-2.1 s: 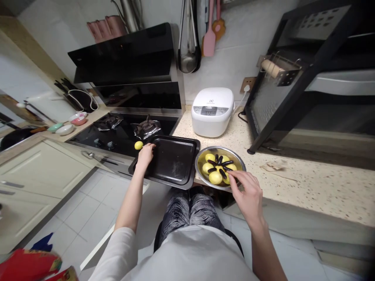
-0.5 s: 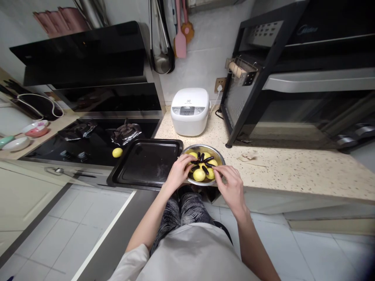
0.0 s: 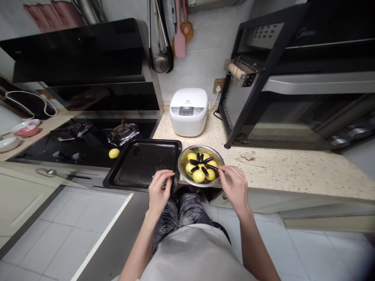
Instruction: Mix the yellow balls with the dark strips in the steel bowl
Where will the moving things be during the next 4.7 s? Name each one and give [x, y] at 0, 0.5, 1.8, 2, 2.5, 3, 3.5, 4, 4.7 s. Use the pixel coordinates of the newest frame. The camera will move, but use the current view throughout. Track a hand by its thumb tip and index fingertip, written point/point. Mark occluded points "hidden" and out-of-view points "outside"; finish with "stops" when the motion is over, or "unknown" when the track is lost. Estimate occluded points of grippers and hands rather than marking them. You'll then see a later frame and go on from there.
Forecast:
bunch of dark strips: [201, 163] [201, 163] [201, 162] [200, 163] [200, 163] [199, 162] [185, 157] [125, 169] [124, 173]
left hand: [169, 177]/[175, 175] [175, 180]/[180, 177] [193, 172]/[201, 160] [192, 173]/[201, 162] [195, 169]/[200, 162] [197, 167]/[202, 161] [184, 161]/[186, 155] [125, 170]/[126, 167] [125, 176]/[122, 168]
right hand: [220, 171]/[216, 170] [219, 171]/[215, 170] [201, 167]/[200, 159] [200, 168]/[199, 160] [201, 168]/[197, 162] [204, 166]/[196, 161] [189, 160]/[181, 156] [130, 170]/[125, 169] [129, 176]/[120, 167]

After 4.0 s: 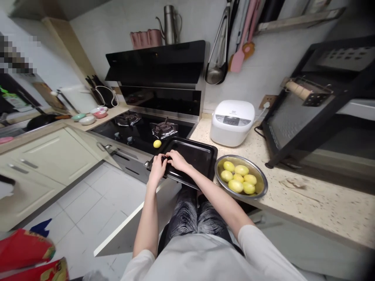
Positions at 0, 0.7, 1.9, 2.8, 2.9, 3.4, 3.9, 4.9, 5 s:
steel bowl: [241, 176] [241, 176] [238, 176] [200, 141] [199, 143] [196, 144] [205, 141] [237, 175] [236, 176]
yellow ball: hidden hidden hidden hidden hidden hidden [190, 150] [183, 152] [186, 152]
left hand: [165, 160]/[166, 157] [163, 165]/[162, 157] [177, 163]/[177, 157] [208, 148]/[199, 136] [205, 148]/[195, 136] [194, 148]/[193, 144] [194, 150]/[189, 147] [188, 154]/[181, 148] [193, 155]/[185, 147]
right hand: [168, 161]/[164, 159] [166, 166]/[160, 156] [255, 180]/[254, 186] [209, 148]/[208, 138] [207, 149]/[204, 138] [201, 152]/[193, 142] [211, 146]/[207, 136] [258, 177]/[254, 175] [257, 176]/[254, 175]

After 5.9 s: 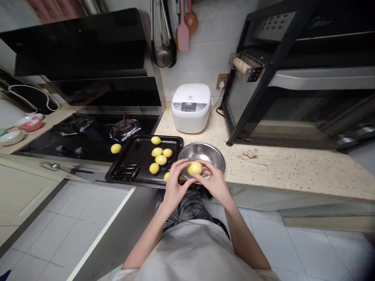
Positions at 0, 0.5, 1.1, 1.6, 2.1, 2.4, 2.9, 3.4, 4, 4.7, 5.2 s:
yellow ball: [167, 176] [169, 177] [175, 170] [190, 161] [190, 163] [199, 156] stops
yellow ball: [154, 168] [154, 168] [154, 168] [154, 168] [154, 168] [154, 168] [154, 168] [170, 167] [191, 168] [194, 172] [200, 174]
left hand: [195, 177]/[190, 164] [175, 179]/[175, 173] [180, 174]/[177, 167] [190, 165]/[193, 160] [189, 165]/[192, 161] [167, 165]/[167, 157] [157, 171]/[155, 164] [174, 171]/[172, 163] [192, 173]/[192, 167] [193, 175]/[193, 171] [163, 166]/[165, 156]
right hand: [193, 173]/[194, 162] [199, 167]/[199, 157] [202, 167]/[198, 158] [203, 167]/[198, 158] [203, 166]/[199, 158] [203, 165]/[199, 159] [204, 165]/[200, 160] [205, 165]/[202, 161] [205, 169]/[200, 165] [202, 169]/[193, 164] [202, 170]/[193, 165]

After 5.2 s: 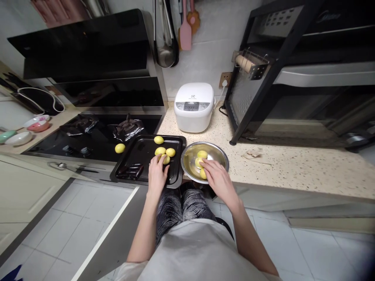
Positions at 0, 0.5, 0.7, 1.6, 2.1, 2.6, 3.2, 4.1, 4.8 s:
yellow ball: [204, 173] hidden hidden hidden hidden hidden [212, 161] hidden hidden
yellow ball: [165, 159] [164, 162] [168, 160] [193, 163] [193, 163] [194, 161] [194, 158] stops
yellow ball: [171, 152] [171, 152] [171, 152] [171, 152] [171, 152] [171, 152] [171, 153] [192, 166] [195, 169]
left hand: [166, 165]/[168, 155] [166, 165]/[164, 159] [171, 164]/[167, 154] [194, 167]/[195, 160] [193, 167]/[194, 160] [195, 167]/[197, 157] [169, 157]/[173, 150] [192, 169]/[193, 162] [194, 170]/[195, 168]

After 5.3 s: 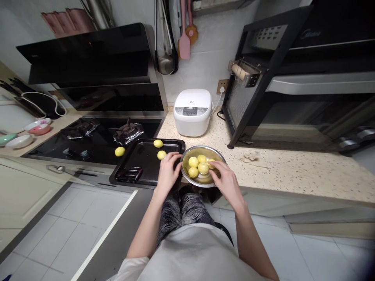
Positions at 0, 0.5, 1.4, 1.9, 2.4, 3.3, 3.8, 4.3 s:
yellow ball: [162, 155] [163, 156] [208, 169] [214, 168] stops
yellow ball: [158, 143] [158, 143] [158, 143] [158, 143] [158, 143] [158, 143] [160, 144] [187, 156]
left hand: [180, 162]/[183, 157] [163, 161]/[166, 152] [207, 177]/[204, 167] [203, 178]/[206, 168] [203, 173]/[209, 164] [174, 152]/[176, 143] [160, 149]/[162, 142] [187, 160]/[190, 153]

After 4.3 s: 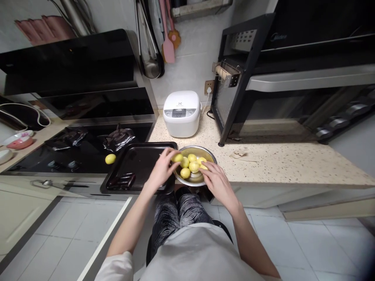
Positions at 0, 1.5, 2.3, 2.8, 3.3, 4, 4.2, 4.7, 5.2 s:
yellow ball: [185, 173] [195, 176] stops
yellow ball: [178, 158] hidden hidden [186, 170] [186, 170] [185, 170] stops
left hand: [179, 162]/[181, 154] [196, 177]/[197, 173] [196, 175]/[196, 170] [194, 176]/[190, 159] [195, 175]/[190, 159] [203, 175]/[198, 160] [204, 175]/[198, 159] [184, 175]/[181, 160] [187, 179]/[189, 173]
right hand: [205, 174]/[196, 170] [207, 169]/[203, 168] [207, 168]/[201, 167] [198, 166]/[196, 155] [199, 168]/[196, 153] [199, 165]/[201, 151] [201, 166]/[200, 152] [203, 165]/[202, 151] [192, 175]/[188, 177]

